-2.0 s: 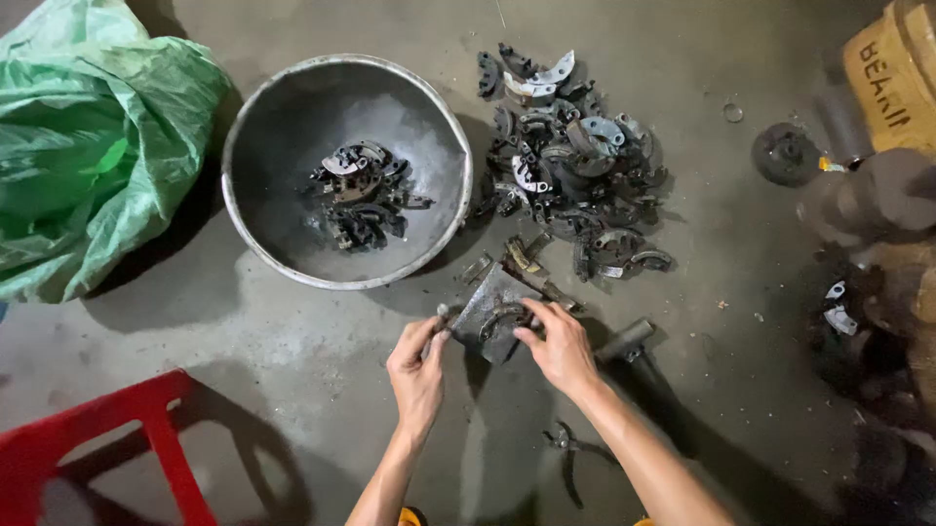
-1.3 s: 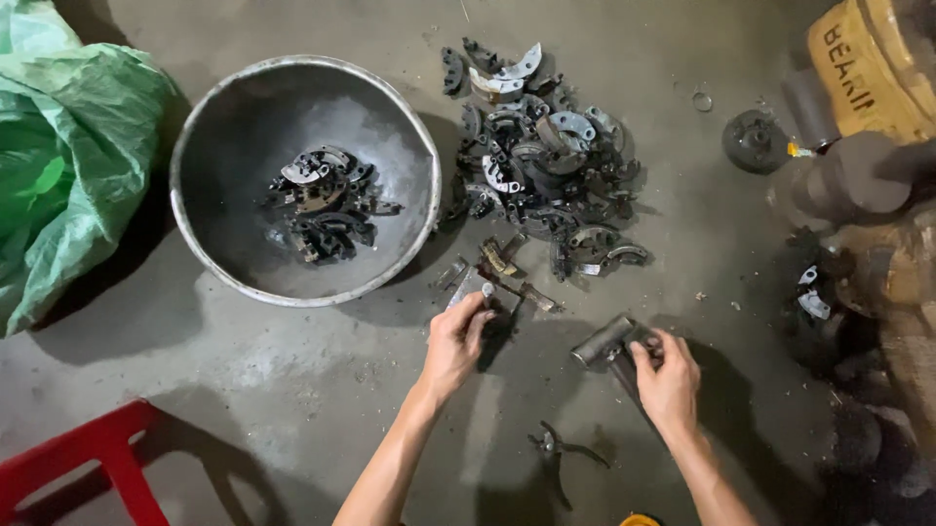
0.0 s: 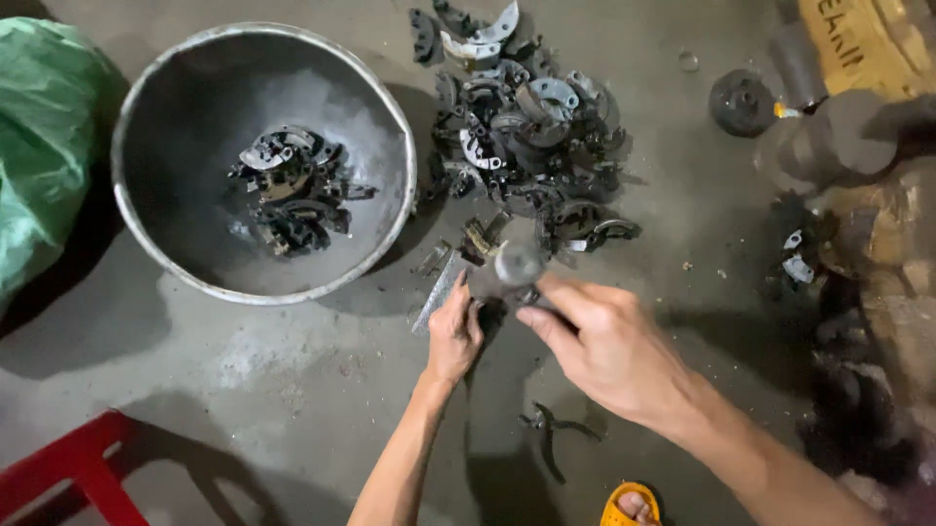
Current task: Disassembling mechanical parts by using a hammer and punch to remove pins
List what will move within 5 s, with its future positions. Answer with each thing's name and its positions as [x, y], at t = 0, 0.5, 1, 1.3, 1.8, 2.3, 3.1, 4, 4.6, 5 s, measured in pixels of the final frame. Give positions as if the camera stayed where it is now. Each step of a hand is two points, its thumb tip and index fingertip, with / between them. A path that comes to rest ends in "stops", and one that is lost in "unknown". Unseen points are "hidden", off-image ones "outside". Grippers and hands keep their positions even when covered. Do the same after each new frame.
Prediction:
steel hammer: [526, 289] [516, 290] [542, 299] [533, 294] [574, 266] [580, 304] [538, 322] [570, 303] [530, 307] [571, 291]
steel punch rod: hidden hidden hidden hidden [484, 286] [434, 288] [447, 277] [483, 292] [487, 282] [485, 299]
right hand: [533, 319]/[516, 283] [524, 307]/[523, 294] [546, 320]/[532, 298] [540, 316]/[535, 293] [553, 280]/[554, 283] [567, 331]/[566, 302] [542, 345]/[539, 319] [551, 319]/[552, 286] [549, 329]/[548, 320] [565, 314]/[571, 315]

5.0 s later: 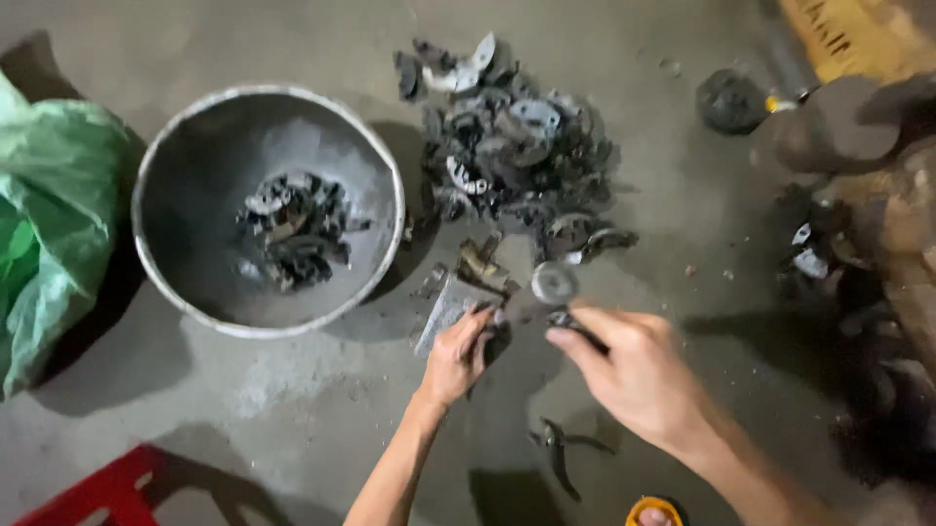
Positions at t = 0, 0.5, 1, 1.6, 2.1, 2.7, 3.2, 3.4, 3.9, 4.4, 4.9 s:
steel hammer: [559, 310] [573, 316] [574, 321] [615, 346] [615, 346] [611, 335] [457, 337] [473, 332] [471, 323] [622, 322] [627, 328]
steel punch rod: [491, 319] [493, 311] [470, 314] [394, 338] [424, 319] [454, 322] hidden hidden hidden [431, 396] [380, 402]
curved dark clutch shoe: [496, 335] [496, 335] [496, 335] [471, 336] [467, 344] [467, 344] [467, 344] [467, 344] [467, 344] [467, 344] [475, 340]
left hand: [489, 328]/[499, 314] [488, 324]/[493, 314] [477, 318]/[478, 310] [424, 340]/[417, 323] [444, 328]/[446, 317] [455, 332]/[462, 320] [458, 332]/[465, 318] [457, 332]/[461, 315] [461, 333]/[466, 321] [418, 417]/[413, 394] [461, 364]/[487, 345]
right hand: [554, 333]/[562, 333] [573, 341]/[571, 343] [564, 343]/[570, 347] [485, 346]/[483, 322] [543, 327]/[555, 310] [608, 353]/[618, 330] [483, 346]/[471, 335] [486, 341]/[475, 319] [483, 339]/[479, 336] [630, 340]/[631, 302] [617, 341]/[630, 320]

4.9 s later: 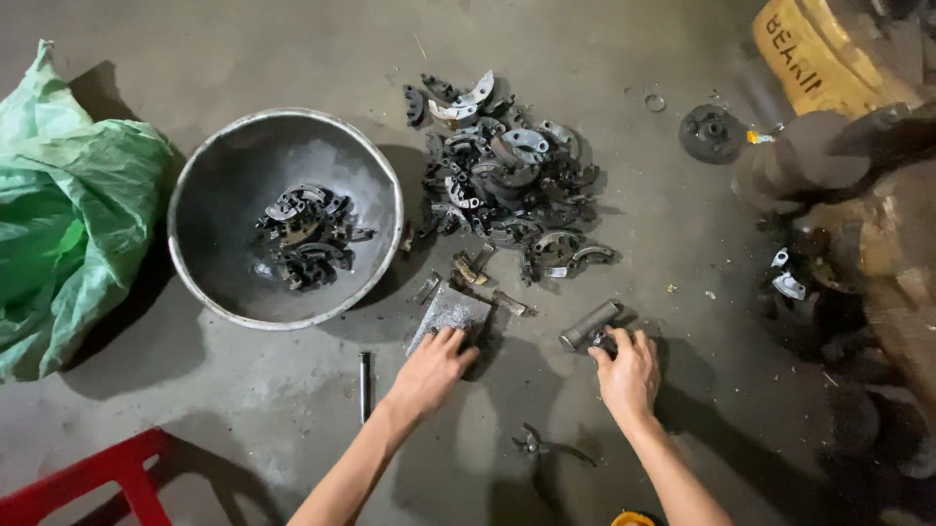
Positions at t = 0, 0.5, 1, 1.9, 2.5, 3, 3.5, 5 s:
steel hammer: [603, 338] [607, 339] [609, 338] [609, 340] [548, 318] [497, 324] [491, 324] [605, 348]
steel punch rod: [366, 386] [366, 386] [366, 386] [369, 381] [419, 314] [438, 315] [428, 316] [390, 323]
curved dark clutch shoe: [459, 342] [442, 358] [439, 347] [457, 335] [457, 335] [457, 335] [457, 335] [473, 361]
left hand: [447, 367]/[472, 350] [427, 363]/[438, 333] [445, 360]/[431, 330] [375, 401]/[367, 397] [436, 331]/[438, 323] [448, 335]/[447, 315] [442, 338]/[436, 319] [394, 346]/[391, 344]
right hand: [596, 353]/[608, 333] [602, 354]/[615, 337] [599, 353]/[616, 338] [604, 359]/[620, 338] [539, 341]/[542, 325] [487, 346]/[486, 327] [481, 345]/[474, 319] [468, 379]/[485, 366]

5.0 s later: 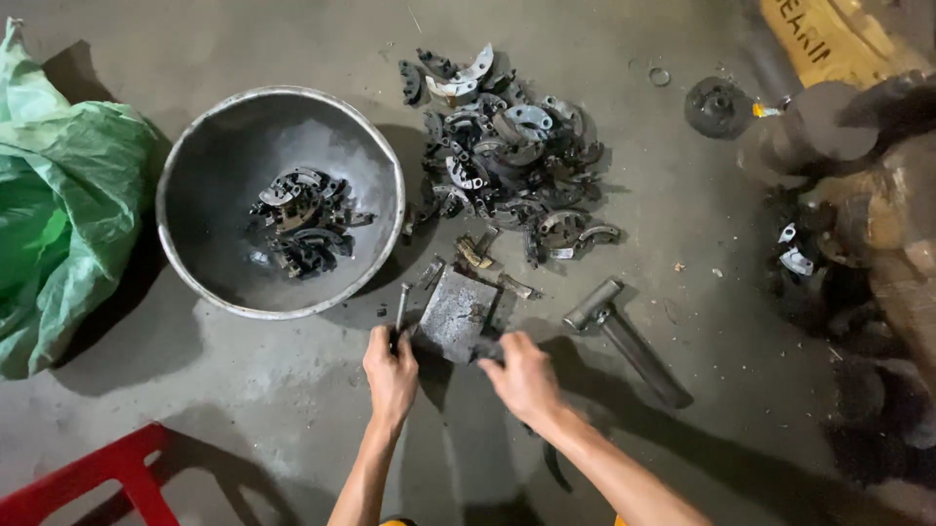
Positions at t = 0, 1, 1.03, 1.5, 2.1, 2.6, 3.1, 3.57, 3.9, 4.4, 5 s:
steel hammer: [619, 333] [608, 327] [607, 327] [620, 329] [607, 326] [609, 306] [578, 306] [603, 299] [585, 304] [609, 284] [551, 295]
steel punch rod: [401, 314] [463, 289] [473, 288] [512, 282] [521, 290] [531, 290] [527, 306] [498, 284] [506, 287] [517, 291] [506, 300]
curved dark clutch shoe: [487, 351] [507, 318] stops
left hand: [404, 337]/[401, 335] [481, 315]/[474, 293] [489, 312]/[484, 293] [514, 301]/[512, 284] [516, 310]/[513, 301] [519, 316]/[524, 301] [522, 319]/[516, 317] [494, 297]/[504, 287] [499, 304]/[500, 296] [496, 322]/[513, 292] [507, 314]/[508, 310]
right hand: [480, 368]/[497, 354] [602, 356]/[622, 330] [604, 357]/[621, 330] [600, 354]/[616, 374] [595, 359]/[600, 362] [604, 343]/[610, 299] [581, 338]/[583, 302] [601, 340]/[607, 290] [586, 346]/[592, 296] [606, 330]/[620, 273] [557, 322]/[556, 289]

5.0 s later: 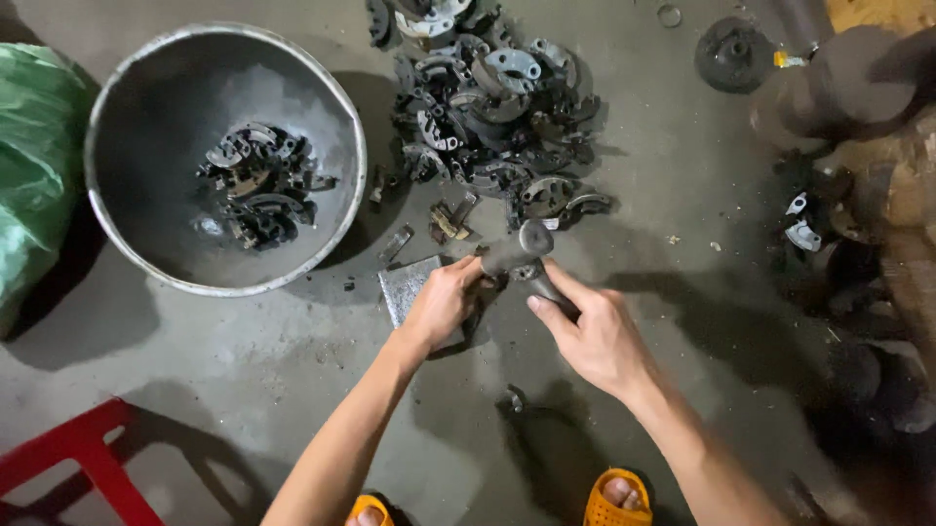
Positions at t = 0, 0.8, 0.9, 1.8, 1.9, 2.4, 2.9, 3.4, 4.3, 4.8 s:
steel hammer: [531, 270] [550, 262] [551, 259] [559, 278] [565, 266] [537, 262] [606, 288] [610, 292] [608, 289] [597, 285]
steel punch rod: [481, 272] [476, 250] [476, 251] [477, 252] [477, 256] [464, 281] [386, 284] [369, 292] [455, 260] [463, 267]
curved dark clutch shoe: [475, 307] [475, 307] [475, 307] [475, 307] [475, 307] [475, 307] [475, 307] [495, 286] [477, 319] [477, 319]
left hand: [485, 285]/[487, 281] [469, 273]/[474, 261] [469, 275]/[477, 259] [474, 269]/[475, 265] [476, 273]/[480, 267] [465, 284]/[475, 274] [411, 293]/[412, 303] [376, 315]/[361, 317] [458, 279]/[464, 266] [463, 281]/[466, 272]
right hand: [535, 304]/[536, 264] [546, 308]/[556, 253] [549, 311]/[559, 242] [559, 310]/[554, 262] [565, 302]/[560, 251] [544, 300]/[542, 250] [605, 324]/[616, 300] [495, 280]/[509, 260] [618, 321]/[626, 298] [590, 320]/[580, 298]

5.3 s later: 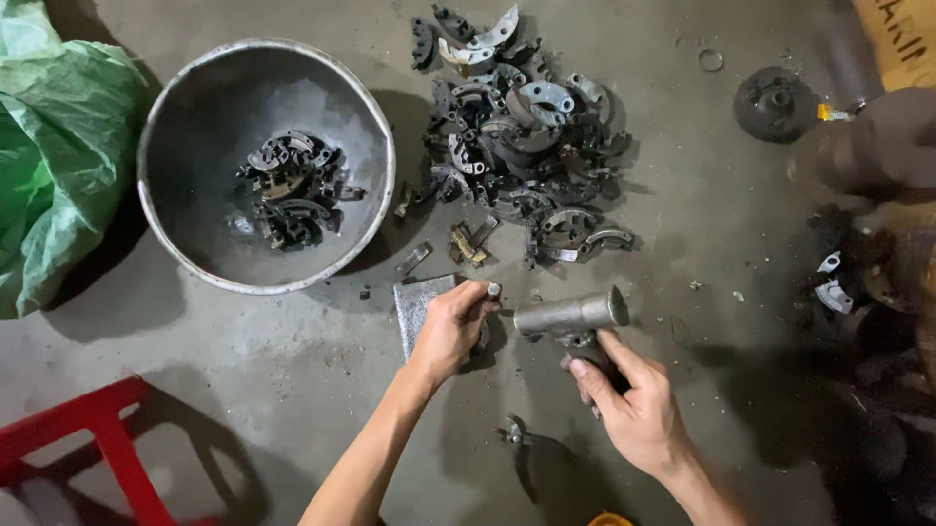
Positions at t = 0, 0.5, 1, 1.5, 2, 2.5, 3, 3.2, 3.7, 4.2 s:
steel hammer: [581, 339] [578, 337] [570, 338] [571, 334] [568, 305] [649, 326] [649, 326] [656, 319] [658, 327] [654, 352]
steel punch rod: [491, 295] [492, 293] [498, 292] [501, 294] [477, 289] [430, 288] [466, 289] [505, 298] [527, 311] [545, 319]
curved dark clutch shoe: [484, 336] [484, 336] [484, 336] [484, 336] [484, 336] [484, 336] [492, 330] [507, 332] hidden hidden
left hand: [487, 309]/[493, 293] [486, 308]/[493, 293] [497, 308]/[500, 290] [483, 313]/[501, 291] [477, 303]/[480, 299] [448, 294]/[443, 294] [488, 299]/[483, 296] [521, 310]/[516, 308] [526, 326]/[520, 329] [508, 338]/[535, 319]
right hand: [574, 372]/[569, 350] [572, 372]/[575, 328] [567, 371]/[572, 328] [570, 369]/[573, 323] [568, 323]/[567, 294] [576, 342]/[587, 331] [514, 328]/[521, 314] [644, 339]/[663, 326] [652, 357]/[666, 343] [632, 391]/[635, 383]

